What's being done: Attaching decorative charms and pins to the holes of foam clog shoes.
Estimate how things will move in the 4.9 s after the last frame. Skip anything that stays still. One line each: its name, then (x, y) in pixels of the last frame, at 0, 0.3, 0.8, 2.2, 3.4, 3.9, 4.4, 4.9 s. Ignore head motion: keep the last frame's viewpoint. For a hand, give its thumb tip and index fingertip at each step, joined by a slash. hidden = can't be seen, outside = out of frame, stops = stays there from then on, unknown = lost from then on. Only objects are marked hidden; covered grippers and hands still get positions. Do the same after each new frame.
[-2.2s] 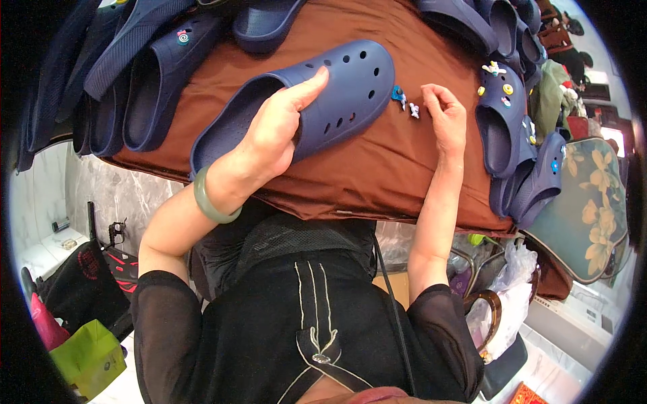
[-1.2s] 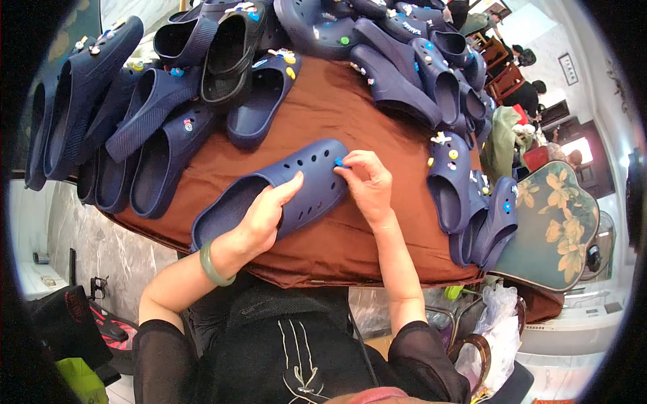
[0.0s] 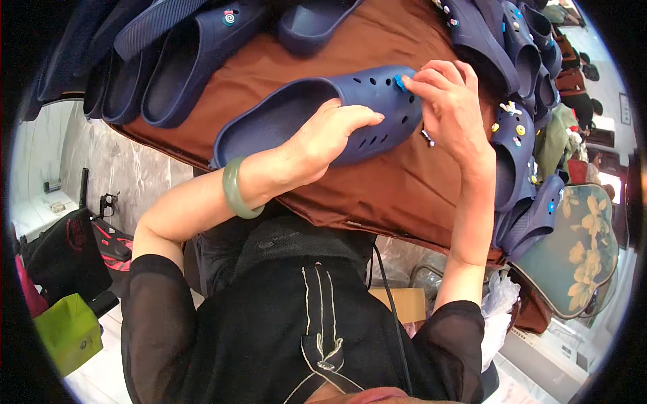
navy foam clog: (318, 116) (318, 114) (318, 116) (331, 123) (327, 118) (325, 118) (342, 139) (353, 142)
blue flower charm: (400, 82) (398, 81) (417, 100) (424, 116) (416, 103) (421, 125) (426, 147) (425, 153)
small white charm: (430, 140) (430, 140) (430, 140) (430, 140) (432, 137) (405, 121) (385, 122) (375, 127)
left hand: (374, 115)/(389, 113) (368, 114)/(380, 110) (373, 115)/(386, 109) (390, 149)/(401, 128) (383, 117)/(398, 113) (370, 144)/(388, 116) (366, 169)/(388, 139) (365, 169)/(383, 140)
right hand: (423, 98)/(410, 81) (412, 94)/(410, 83) (416, 109)/(421, 98) (423, 114)/(433, 78) (429, 141)/(432, 134) (414, 123)/(416, 113) (393, 132)/(385, 115) (380, 129)/(377, 102)

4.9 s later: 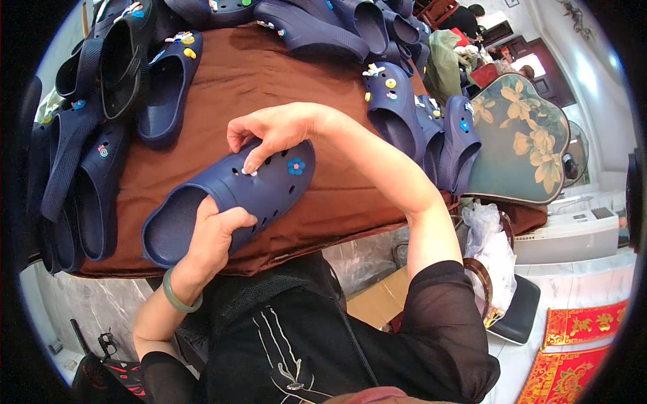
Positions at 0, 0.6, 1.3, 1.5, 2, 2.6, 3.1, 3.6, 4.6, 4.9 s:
navy foam clog: (231, 197) (217, 179) (236, 180) (239, 174) (238, 173) (228, 190) (229, 189) (227, 190) (237, 211) (232, 212)
blue flower charm: (296, 167) (278, 137) (274, 114) (271, 114) (261, 123) (270, 114) (263, 108) (255, 94) (273, 103) (274, 97)
small white charm: (250, 171) (234, 139) (237, 132) (234, 132) (225, 143) (238, 132) (231, 125) (225, 112) (240, 111) (241, 106)
black and white charm: (303, 142) (303, 142) (286, 156) (275, 162) (261, 177) (278, 167) (272, 152) (265, 131) (277, 144) (279, 135)
left hand: (248, 214)/(252, 181) (239, 203)/(231, 197) (273, 182)/(274, 185) (274, 191)/(269, 195) (268, 199)/(268, 187) (208, 245)/(179, 214) (200, 240)/(193, 228) (195, 234)/(196, 223) (193, 229)/(192, 222) (194, 225)/(191, 220)
right hand: (248, 173)/(238, 151) (308, 136)/(306, 127) (286, 165)/(285, 152) (283, 177)/(280, 163) (273, 203)/(266, 179) (287, 184)/(286, 161) (314, 193)/(314, 177) (343, 202)/(343, 188) (339, 199)/(341, 188) (342, 193)/(342, 181)

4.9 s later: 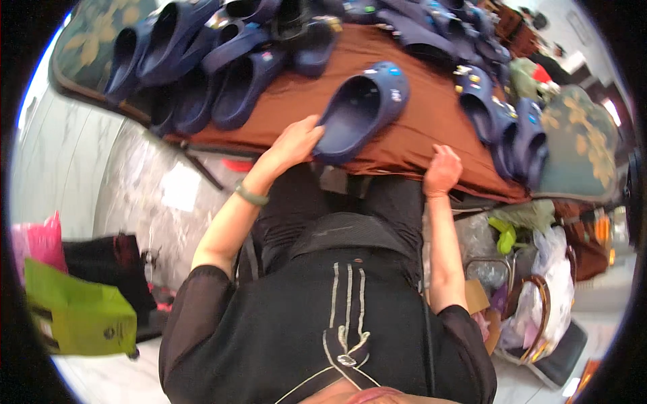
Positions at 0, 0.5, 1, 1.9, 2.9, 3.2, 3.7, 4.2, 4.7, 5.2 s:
navy foam clog: (362, 111) (357, 101) outside (298, 29) stops
navy foam clog: (477, 103) (477, 103) (477, 103) (480, 107) (351, 143) (340, 142) (336, 147) (341, 146) (343, 143) (343, 129)
white bunny charm: (464, 71) (464, 71) (464, 71) (464, 71) (399, 120) (392, 122) (404, 103) (415, 126) stops
yellow oval charm: (459, 89) (459, 89) (459, 89) (459, 89) (362, 108) (355, 105) (358, 113) (363, 117) (356, 102) (427, 102)
yellow round charm: (475, 79) (475, 79) (475, 79) (475, 79) (380, 141) (371, 138) (372, 149) (373, 154) (374, 152) (373, 130)
pink and blue lollipop charm: (475, 88) (475, 88) (475, 88) (475, 88) (361, 143) (351, 139) (353, 149) (354, 154) (352, 148) (350, 135)
left hand: (321, 128)/(317, 131) (313, 125)/(317, 125) (252, 19)/(251, 15) (244, 36)/(243, 42) (357, 165)/(353, 158) (358, 114)/(365, 113) (356, 129)/(363, 129) (355, 138)/(364, 130) (356, 132)/(363, 127) (352, 110)/(359, 115)
right hand: (436, 155)/(437, 145) (435, 157)/(436, 147) (435, 148)/(434, 142) (483, 127)/(499, 124) (412, 127)/(410, 110) (388, 142)/(384, 114) (396, 104)/(396, 102) (403, 116)/(403, 96) (353, 100)/(357, 103) (431, 100)/(427, 100)

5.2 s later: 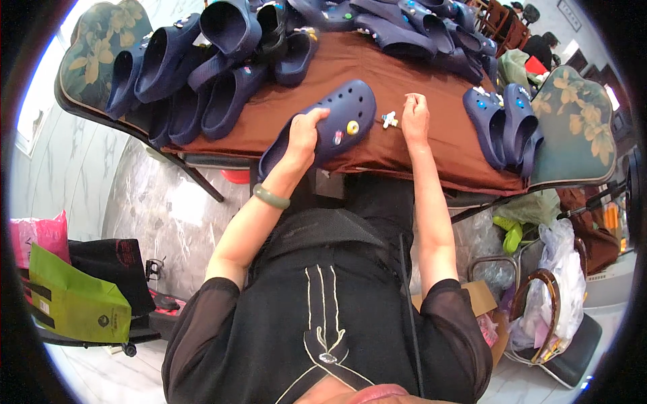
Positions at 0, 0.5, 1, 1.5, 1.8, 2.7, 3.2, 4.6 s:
navy foam clog: (321, 129) (317, 130) (317, 128) (318, 129) (317, 129) (316, 156) (315, 153) (313, 150)
white bunny charm: (389, 119) (389, 119) (389, 119) (389, 119) (389, 119) (389, 119) (376, 100) (352, 119)
yellow oval charm: (407, 96) (397, 109) stops
yellow round charm: (352, 127) (351, 118) (366, 119) (383, 121) (394, 123) (394, 123) hidden hidden
pink and blue lollipop charm: (338, 137) (337, 129) (340, 128) (338, 126) (335, 124) hidden hidden hidden
left hand: (326, 109)/(334, 113) (315, 101)/(328, 112) (319, 102)/(328, 111) (316, 99)/(326, 116) (315, 101)/(324, 106) (319, 145)/(325, 157) (324, 136)/(332, 139) (323, 135)/(333, 138)
right hand: (409, 93)/(406, 94) (341, 114)/(364, 127) (361, 122)/(369, 122) (352, 131)/(367, 119) (328, 133)/(341, 120) (403, 109)/(409, 103) (386, 105)/(388, 98) (357, 121)/(366, 112)

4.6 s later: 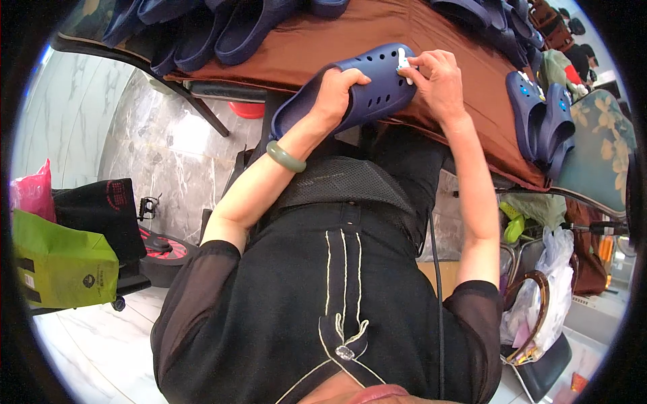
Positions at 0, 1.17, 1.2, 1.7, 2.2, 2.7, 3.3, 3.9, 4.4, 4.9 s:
navy foam clog: (347, 91) (353, 83) (352, 84) (344, 87) (344, 88) (346, 85) (353, 75) (352, 76) (352, 70) (364, 67)
white bunny charm: (404, 66) (417, 67) (417, 66) (413, 66) (410, 65) (406, 64) (414, 50) (413, 50) (412, 49) (418, 49)
yellow oval charm: (445, 69) (445, 69) (445, 69) (445, 69) (445, 69) (445, 69) (444, 65) (381, 84) hidden hidden
yellow round charm: hidden hidden hidden (384, 55) (371, 56) (369, 54) (374, 41) (375, 41) (365, 42) (370, 39)
left hand: (363, 76)/(372, 83) (368, 70)/(372, 78) (368, 69)/(372, 78) (367, 73)/(371, 79) (360, 75)/(364, 78) (357, 71)/(362, 74) (365, 51)/(370, 62) (368, 51)/(374, 62) (370, 71)/(370, 80) (373, 79)/(369, 81)
right hand: (402, 70)/(413, 64) (440, 80)/(442, 76) (440, 78)/(442, 74) (385, 61)/(384, 49) (377, 58)/(375, 52) (401, 51)/(399, 41) (443, 66)/(446, 64) (382, 85)/(377, 93) (364, 84)/(368, 103) (372, 81)/(366, 96)

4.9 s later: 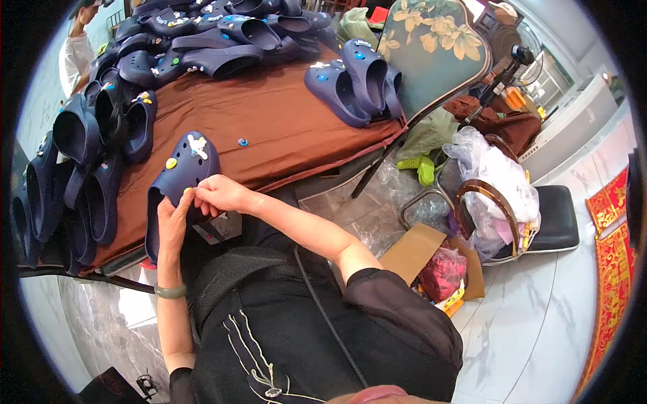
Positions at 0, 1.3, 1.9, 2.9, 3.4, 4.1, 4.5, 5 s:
navy foam clog: (180, 187) (176, 196) (178, 199) (181, 196) (180, 195) (176, 195) (176, 189) (193, 154)
white bunny charm: (197, 146) (197, 148) (193, 146) (194, 146) (194, 147) (190, 145) (188, 140) (189, 120)
yellow oval charm: hidden hidden hidden hidden hidden (189, 187) (196, 164) (204, 140)
yellow round charm: (171, 163) (173, 162) (172, 164) (172, 166) (172, 168) (170, 162) (168, 158) (178, 133)
pink and blue lollipop charm: (243, 141) (248, 137) (201, 173) (202, 176) (203, 177) (199, 171) (198, 163) (206, 129)
left hand: (191, 191)/(192, 193) (195, 184)/(196, 179) (197, 183)/(199, 188) (197, 187)/(198, 184) (199, 189)/(198, 181) (198, 181)/(203, 175) (192, 164)/(199, 161) (218, 192)/(202, 173)
right hand: (193, 191)/(199, 205) (248, 135)/(251, 131) (202, 173)/(204, 164) (212, 186)/(201, 175) (214, 189)/(202, 177) (209, 191)/(197, 172) (215, 190)/(213, 164) (213, 171)/(221, 144)

